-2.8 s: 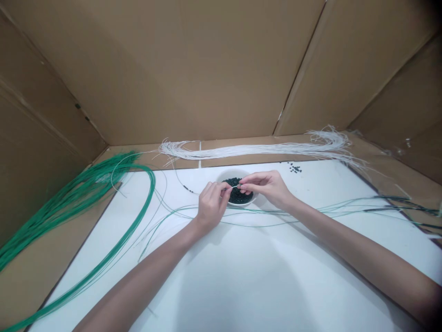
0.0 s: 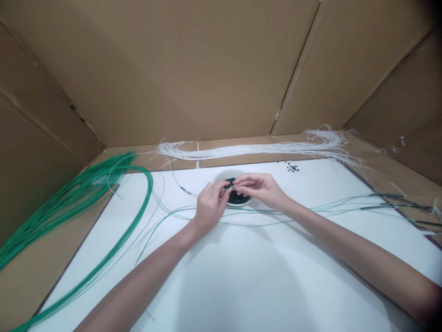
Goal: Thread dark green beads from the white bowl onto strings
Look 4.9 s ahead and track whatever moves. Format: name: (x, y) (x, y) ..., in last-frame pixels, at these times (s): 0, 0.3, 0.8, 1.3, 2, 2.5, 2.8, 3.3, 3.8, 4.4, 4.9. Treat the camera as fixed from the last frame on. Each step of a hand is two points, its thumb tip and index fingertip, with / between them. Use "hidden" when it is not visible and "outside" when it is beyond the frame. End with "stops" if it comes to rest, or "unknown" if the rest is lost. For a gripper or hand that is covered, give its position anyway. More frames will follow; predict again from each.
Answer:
right hand: (238, 191)/(234, 186) (238, 190)/(236, 191) (238, 188)/(235, 188) (238, 194)/(236, 200) (243, 183)/(242, 177) (242, 185)/(242, 179) (242, 183)/(241, 178) (240, 187)/(238, 183) (241, 186)/(236, 177) (240, 187)/(235, 180) (241, 189)/(233, 183)

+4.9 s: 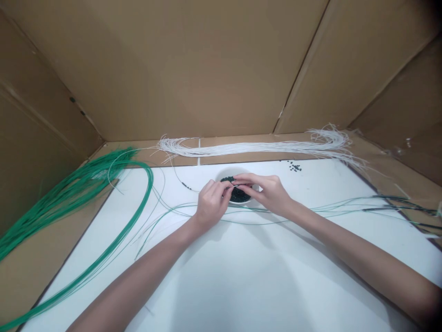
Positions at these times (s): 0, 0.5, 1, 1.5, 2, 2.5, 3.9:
left hand: (230, 190)/(232, 189) (230, 191)/(232, 189) (231, 191)/(234, 189) (232, 191)/(235, 186) (228, 190)/(231, 187) (226, 188)/(228, 187) (230, 178)/(229, 179)
right hand: (243, 187)/(234, 180) (242, 187)/(234, 181) (241, 189)/(234, 183) (242, 186)/(237, 190) (243, 188)/(241, 183) (244, 185)/(243, 178) (238, 182)/(235, 180)

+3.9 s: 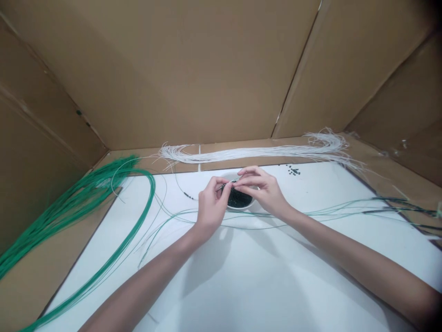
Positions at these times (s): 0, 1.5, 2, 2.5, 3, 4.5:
small dark green bead: (233, 184) (234, 184) (239, 181) (294, 170) hidden hidden
left hand: (230, 184)/(229, 185) (235, 185)/(229, 185) (232, 183)/(226, 182) (232, 183)/(227, 182) (232, 183)/(227, 182) (226, 192)/(227, 192)
right hand: (238, 187)/(234, 186) (239, 186)/(238, 190) (243, 180)/(241, 184) (293, 167)/(302, 175) unknown

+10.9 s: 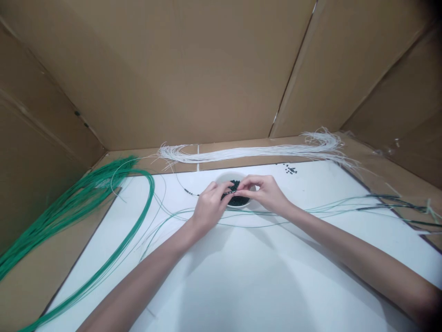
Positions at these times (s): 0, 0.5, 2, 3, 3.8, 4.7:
thin white string with dark green beads: (187, 191) (187, 191) (195, 184) (197, 180) (196, 186) (195, 174)
left hand: (233, 194)/(234, 187) (234, 194)/(235, 192) (204, 188)/(208, 187) (204, 180)/(205, 180) (193, 190)/(208, 179) (192, 178)/(196, 177)
right hand: (237, 193)/(238, 193) (240, 190)/(240, 194) (249, 176)/(250, 179) (251, 175)/(252, 179) (255, 170)/(257, 173) (257, 170)/(259, 172)

